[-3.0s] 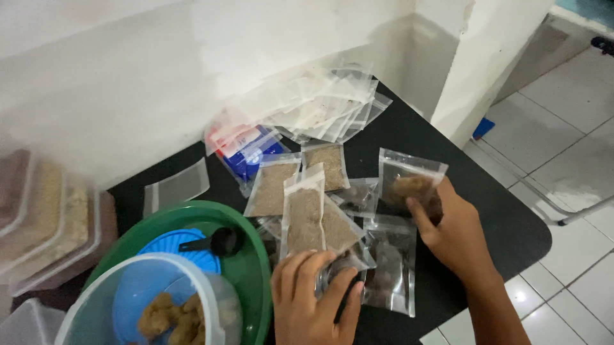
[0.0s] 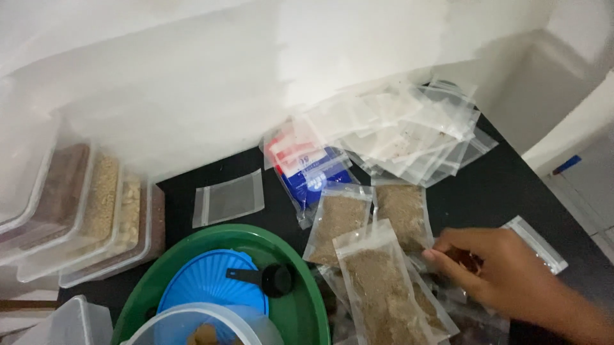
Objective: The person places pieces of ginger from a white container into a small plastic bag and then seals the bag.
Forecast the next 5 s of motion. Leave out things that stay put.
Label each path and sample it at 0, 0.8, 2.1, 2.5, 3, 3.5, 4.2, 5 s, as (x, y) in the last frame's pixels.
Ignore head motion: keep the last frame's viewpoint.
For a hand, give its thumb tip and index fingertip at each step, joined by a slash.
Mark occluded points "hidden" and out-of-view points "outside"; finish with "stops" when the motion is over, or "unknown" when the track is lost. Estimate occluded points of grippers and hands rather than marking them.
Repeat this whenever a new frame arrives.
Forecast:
small clear plastic zip bag: hidden (331, 130) outside outside outside outside outside outside
left hand: (195, 308)/(181, 278) (329, 160)/(313, 111) unknown
right hand: (428, 255)/(449, 271) (380, 155)/(384, 149) outside outside outside outside outside outside

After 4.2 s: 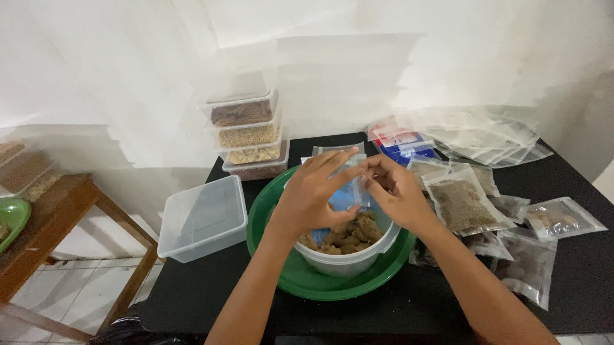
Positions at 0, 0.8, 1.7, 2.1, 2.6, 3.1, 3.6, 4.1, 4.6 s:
small clear plastic zip bag: (345, 188) (342, 175) (333, 155) (324, 160) (320, 152) (331, 153) (338, 161) (344, 161) (351, 159)
left hand: (355, 204)/(369, 167) (365, 205)/(352, 165) (330, 188)/(337, 187) (335, 193)/(327, 208) (342, 188)/(332, 198) (335, 182)/(330, 197) (339, 190)/(331, 202) (342, 201)/(327, 212) (355, 204)/(348, 202)
right hand: (369, 175)/(357, 168) (358, 178)/(356, 162) (349, 193)/(339, 188) (345, 187)/(342, 182) (349, 188)/(341, 181) (346, 187)/(346, 186) (355, 197)/(343, 177) (358, 190)/(346, 172) (366, 188)/(353, 157)

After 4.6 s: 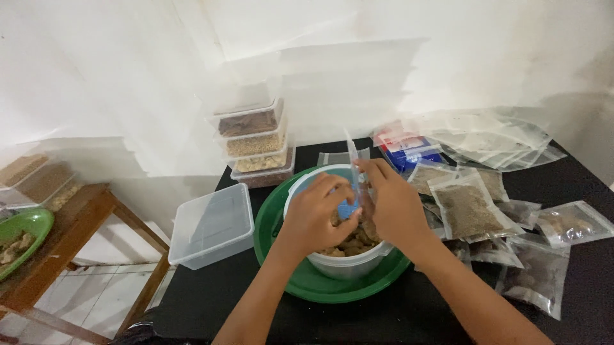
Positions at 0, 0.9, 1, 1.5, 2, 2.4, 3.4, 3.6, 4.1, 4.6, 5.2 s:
small clear plastic zip bag: (353, 167) (340, 184) (341, 189) (325, 193) (329, 197) (330, 193) (337, 203) (334, 209) (339, 207) (331, 160) (310, 184)
left hand: (358, 211)/(350, 209) (355, 213)/(343, 163) (356, 216)/(348, 168) (359, 192)/(354, 175) (355, 182)/(358, 199) (351, 170)/(366, 183) (373, 183)/(381, 186) (370, 195)/(375, 196) (375, 198)/(383, 200) (350, 168)/(343, 142) (324, 167)/(300, 142)
right hand: (369, 195)/(355, 165) (361, 177)/(377, 193) (360, 181)/(373, 197) (353, 188)/(356, 169) (354, 189)/(359, 173) (359, 183)/(365, 173) (362, 197)/(355, 194) (358, 198)/(354, 201) (356, 207)/(347, 206) (379, 166)/(371, 157) (339, 239)/(341, 236)

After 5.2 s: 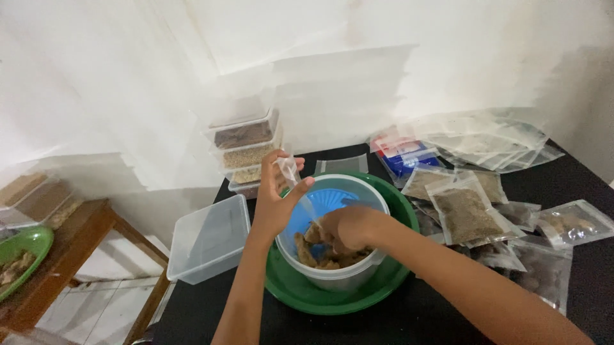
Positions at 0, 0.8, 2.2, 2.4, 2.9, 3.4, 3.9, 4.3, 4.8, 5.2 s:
small clear plastic zip bag: (301, 195) (291, 204) (321, 209) (323, 208) (326, 214) (325, 211) (326, 216) (317, 217) (317, 213) (317, 222)
knobby piece of ginger: hidden (316, 231) (328, 178) (333, 179) (334, 188) (335, 189) (331, 194) (322, 191) (329, 172) (325, 180)
left hand: (313, 177)/(289, 153) (284, 173)/(276, 163) (350, 210)/(316, 172) (350, 213)/(317, 172) (348, 218)/(317, 176) (352, 219)/(322, 173) (350, 222)/(322, 172) (342, 211)/(306, 163) (333, 205)/(323, 183) (331, 202)/(331, 203)
right hand: (334, 247)/(337, 244) (326, 246)/(327, 242) (329, 176)/(332, 168) (336, 179)/(336, 170) (334, 191)/(330, 179) (338, 190)/(332, 175) (330, 198)/(325, 187) (320, 201)/(318, 182) (332, 183)/(325, 160) (324, 179)/(318, 177)

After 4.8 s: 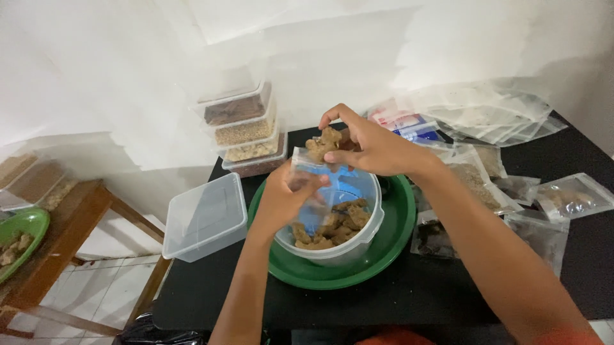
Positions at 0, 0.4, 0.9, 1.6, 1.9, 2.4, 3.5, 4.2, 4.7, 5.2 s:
small clear plastic zip bag: (313, 188) (313, 198) (310, 190) (310, 192) (312, 195) (312, 199) (323, 203) (315, 203) (319, 195) (326, 200)
knobby piece of ginger: (324, 145) (320, 154) (313, 155) (312, 160) (317, 163) (315, 178) (327, 192) (313, 188) (304, 172) (301, 174)
left hand: (329, 180)/(319, 158) (326, 176)/(327, 178) (328, 171)/(329, 172) (327, 173)/(324, 170) (332, 193)/(327, 158) (325, 199)/(324, 161) (333, 212)/(335, 181) (326, 186)/(330, 174) (289, 155)/(312, 155) (286, 154)/(309, 149)
right hand: (327, 156)/(320, 133) (319, 152)/(313, 150) (319, 146)/(315, 140) (319, 147)/(310, 143) (322, 151)/(312, 147) (324, 165)/(313, 170) (340, 183)/(332, 186) (320, 171)/(324, 177) (312, 156)/(313, 159) (311, 152)/(310, 161)

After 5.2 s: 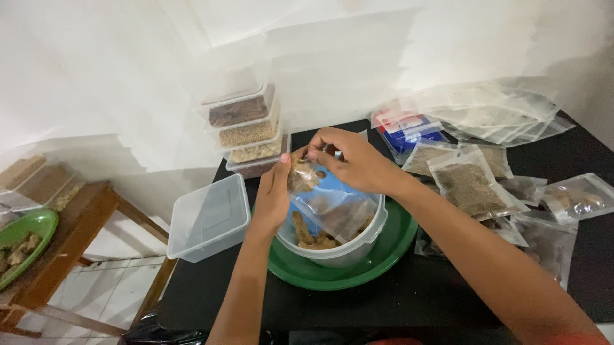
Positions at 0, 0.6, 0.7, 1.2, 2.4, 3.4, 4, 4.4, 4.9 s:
small clear plastic zip bag: (328, 200) (328, 197) (330, 196) (330, 205) (317, 210) (332, 203) stops
knobby piece of ginger: (303, 174) (305, 173) (305, 174) (308, 179) (310, 187) (312, 174) stops
left hand: (288, 155)/(311, 150) (292, 152)/(305, 179) (296, 154)/(311, 172) (299, 155)/(315, 166) (308, 166)/(306, 166) (324, 179)/(307, 157) (319, 172)/(305, 153) (322, 173)/(309, 156) (316, 170)/(311, 161)
right hand: (313, 153)/(311, 161) (314, 150)/(317, 161) (316, 153)/(317, 161) (321, 165)/(314, 164) (325, 174)/(320, 173) (322, 167)/(320, 161) (318, 153)/(326, 170) stops

